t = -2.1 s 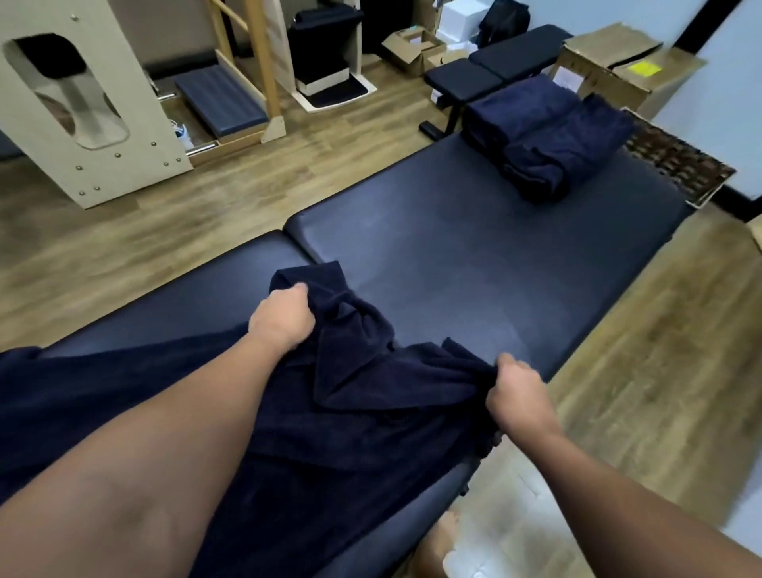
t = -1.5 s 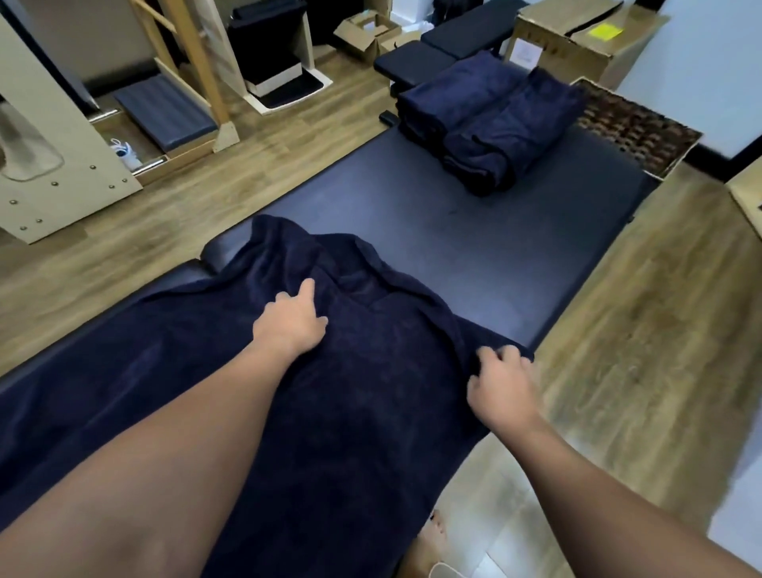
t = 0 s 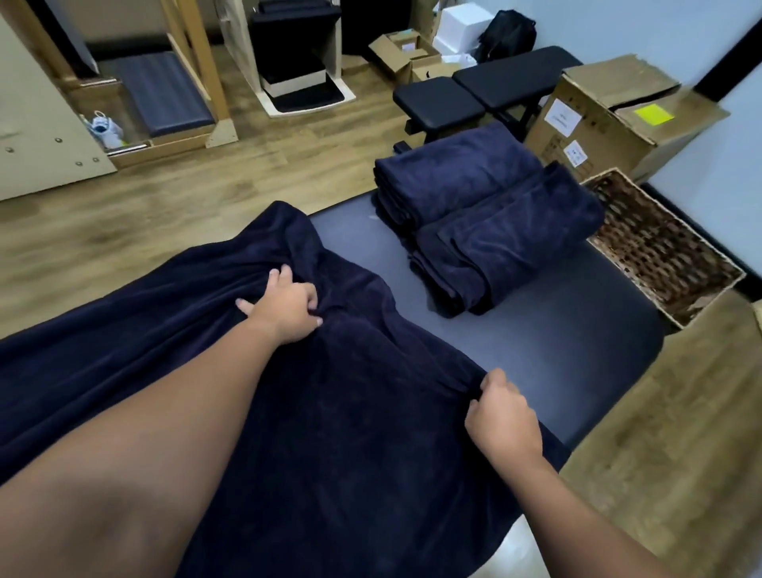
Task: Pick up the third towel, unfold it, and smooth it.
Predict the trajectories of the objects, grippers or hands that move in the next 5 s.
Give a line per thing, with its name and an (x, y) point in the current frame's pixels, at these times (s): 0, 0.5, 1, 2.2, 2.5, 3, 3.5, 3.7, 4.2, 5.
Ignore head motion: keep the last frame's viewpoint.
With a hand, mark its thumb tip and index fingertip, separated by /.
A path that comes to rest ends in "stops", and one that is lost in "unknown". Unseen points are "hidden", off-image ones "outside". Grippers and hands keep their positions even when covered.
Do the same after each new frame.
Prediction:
navy towel with white logo: (280, 405) (128, 442) (97, 467) (133, 437) (145, 446) outside outside outside outside (146, 522)
left hand: (319, 319)/(312, 314) (296, 395)/(240, 331) (293, 396)/(238, 332) (290, 394)/(236, 327) (292, 396)/(238, 328) (340, 577)/(313, 577) outside outside outside (331, 449)/(275, 417)
right hand: (484, 401)/(488, 394) (351, 317)/(353, 311) (330, 243)/(330, 238) (314, 270)/(318, 240) (332, 357)/(331, 311) (418, 556)/(411, 494) outside outside (528, 488)/(524, 454) (437, 413)/(444, 368)

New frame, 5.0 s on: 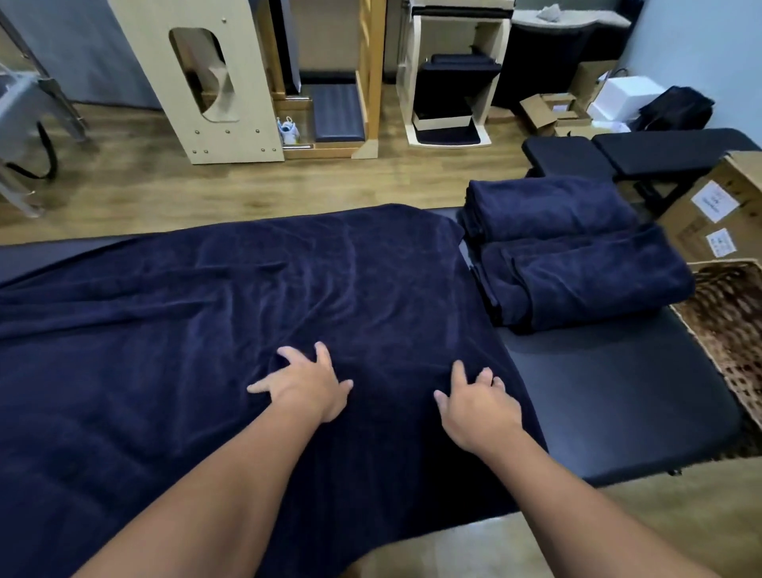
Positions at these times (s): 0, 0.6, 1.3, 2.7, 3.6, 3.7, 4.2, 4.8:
navy towel with white logo: (214, 358) (232, 302) (248, 287) (254, 298) (161, 384) (140, 397) (35, 451) outside
left hand: (346, 378)/(317, 338) (325, 280)/(295, 277) (368, 283)/(362, 234) (363, 280)/(357, 236) (129, 495)/(130, 478) (84, 520)/(83, 505) outside outside
right hand: (443, 393)/(465, 363) (419, 290)/(431, 290) (428, 224)/(430, 218) (396, 293)/(413, 264) (297, 428)/(292, 375) (278, 438)/(269, 387) (114, 562)/(113, 554) (59, 512)/(90, 501)

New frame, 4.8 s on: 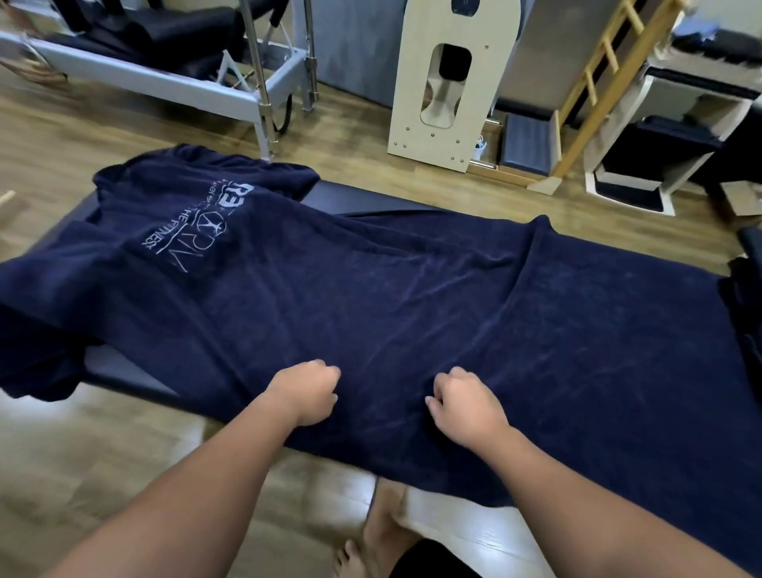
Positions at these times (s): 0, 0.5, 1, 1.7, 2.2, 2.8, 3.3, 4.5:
navy towel with white logo: (393, 328) (380, 292) (383, 281) (368, 269) (333, 280) (287, 264) (216, 243) (364, 274)
left hand: (334, 391)/(326, 390) (334, 286)/(331, 277) (353, 217)/(347, 211) (351, 234)/(359, 212) (231, 232)/(236, 219) (136, 217)/(111, 208) (146, 200)/(150, 203) (261, 172)/(276, 161)
right hand: (428, 395)/(439, 396) (391, 306)/(405, 276) (390, 312)/(400, 267) (369, 275)/(392, 237) (365, 280)/(365, 251) (199, 289)/(217, 276) (55, 233)/(76, 201) (287, 310)/(284, 301)

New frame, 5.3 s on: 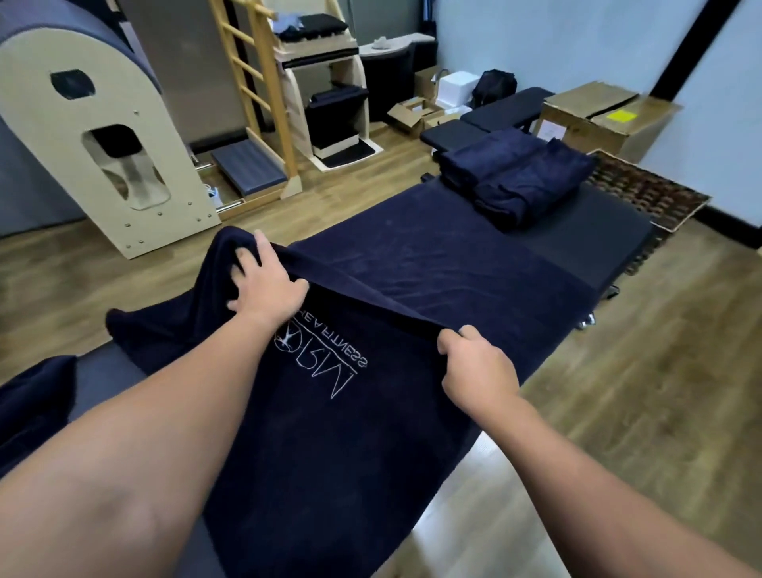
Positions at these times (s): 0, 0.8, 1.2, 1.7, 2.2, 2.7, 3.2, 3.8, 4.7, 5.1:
navy towel with white logo: (375, 358) (450, 290) (475, 272) (434, 270) (449, 298) (455, 302) (458, 299) (462, 297) (445, 305) (444, 312)
left hand: (299, 282)/(255, 232) (450, 228)/(414, 197) (483, 220)/(454, 190) (495, 272)/(485, 250) (438, 345)/(411, 325) (378, 415)/(373, 412) (411, 414)/(422, 420) (403, 401)/(412, 419) (394, 454)/(387, 465) (342, 490)/(350, 499)
right hand: (470, 367)/(449, 355) (566, 294)/(536, 269) (600, 283)/(563, 261) (563, 288)/(551, 279) (509, 355)/(468, 305) (480, 392)/(429, 341) stops

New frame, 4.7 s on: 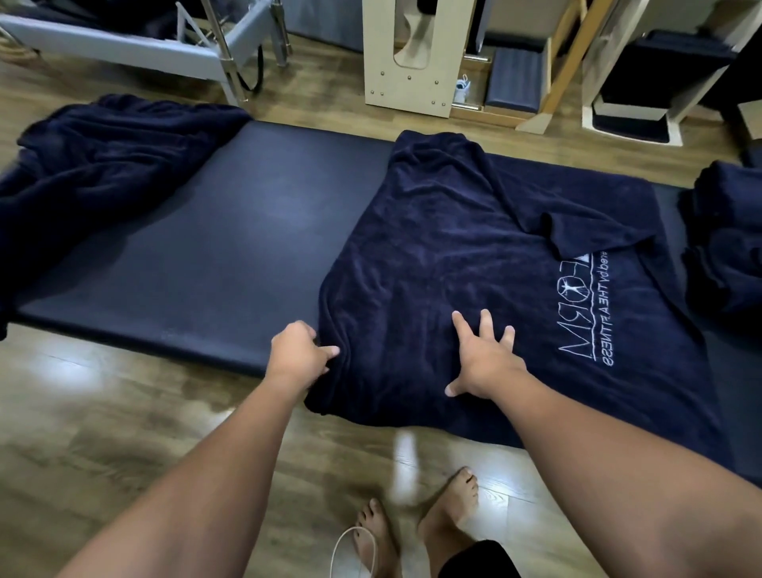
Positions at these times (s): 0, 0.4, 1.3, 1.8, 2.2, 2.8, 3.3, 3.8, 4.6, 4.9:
navy towel with white logo: (500, 292) (492, 297) (490, 282) (485, 255) (489, 251) (468, 246) (470, 245) (467, 244) (489, 241) (501, 240)
left hand: (332, 350)/(318, 349) (277, 328)/(274, 338) (349, 270)/(350, 259) (386, 203)/(406, 203) (423, 179)/(409, 188) (356, 135)/(353, 147) (370, 183)/(370, 181) (401, 161)/(396, 155) (497, 242)/(494, 174) (499, 240)/(496, 164)
right hand: (448, 398)/(456, 312) (447, 398)/(457, 312) (463, 291)/(483, 277) (472, 248)/(486, 183) (472, 250)/(485, 184) (468, 249)/(484, 174) (470, 248)/(482, 173) (468, 247)/(482, 170) (551, 193)/(562, 177) (570, 195)/(580, 176)

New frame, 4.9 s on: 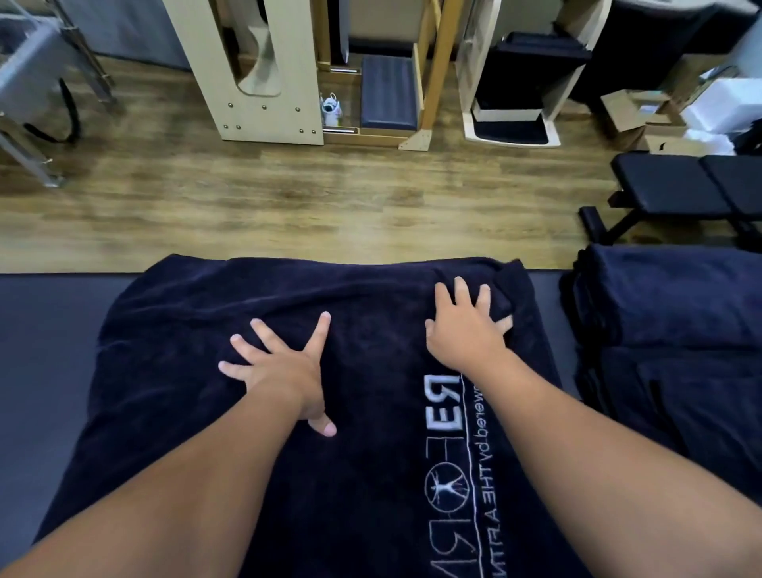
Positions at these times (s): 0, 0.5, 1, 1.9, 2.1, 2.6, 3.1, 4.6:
navy towel with white logo: (345, 417) (353, 414) (352, 415) (304, 401) (306, 410) (298, 414) (312, 412) (325, 392)
left hand: (340, 424)/(318, 305) (340, 426)/(321, 304) (339, 427)/(322, 306) (120, 226)/(114, 226) (136, 265)/(116, 263) (104, 308)/(114, 273) (224, 302)/(189, 258) (294, 351)/(286, 273)
right hand: (431, 319)/(441, 283) (507, 296)/(514, 276) (375, 341)/(391, 288) (341, 367)/(331, 269) (337, 371)/(324, 265) (335, 372)/(320, 263) (339, 371)/(334, 263) (374, 265)/(379, 254)

